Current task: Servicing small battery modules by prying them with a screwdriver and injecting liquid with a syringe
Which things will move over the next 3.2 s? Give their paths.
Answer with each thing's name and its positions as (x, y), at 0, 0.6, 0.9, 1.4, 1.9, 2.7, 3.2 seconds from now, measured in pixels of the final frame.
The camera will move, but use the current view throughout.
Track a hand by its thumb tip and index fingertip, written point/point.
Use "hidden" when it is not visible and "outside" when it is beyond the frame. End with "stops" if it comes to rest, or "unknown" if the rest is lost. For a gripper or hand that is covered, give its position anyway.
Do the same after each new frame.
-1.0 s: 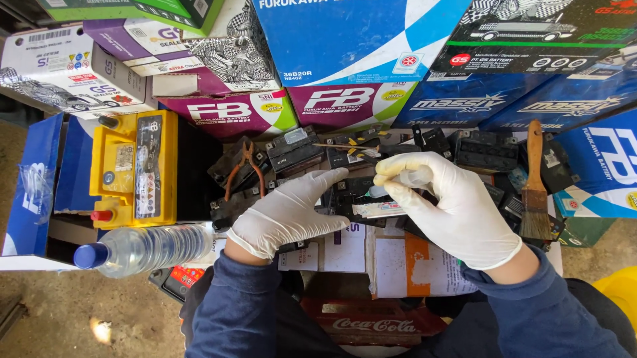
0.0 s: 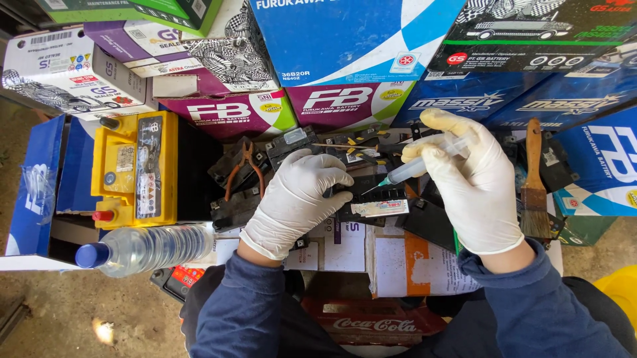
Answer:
clear plastic syringe with needle: (423, 164) (415, 171) (411, 172) (418, 165) (461, 166) (445, 168) (387, 149)
left hand: (349, 194)/(348, 186) (337, 173)/(337, 173) (329, 170)/(332, 172) (326, 181)/(332, 166) (343, 192)/(344, 152) (342, 175)/(346, 161) (329, 172)/(332, 165)
right hand: (427, 150)/(428, 121) (418, 165)/(415, 141) (415, 165)/(414, 148) (429, 158)/(423, 144) (478, 153)/(476, 138) (460, 153)/(458, 128) (408, 112)/(382, 83)

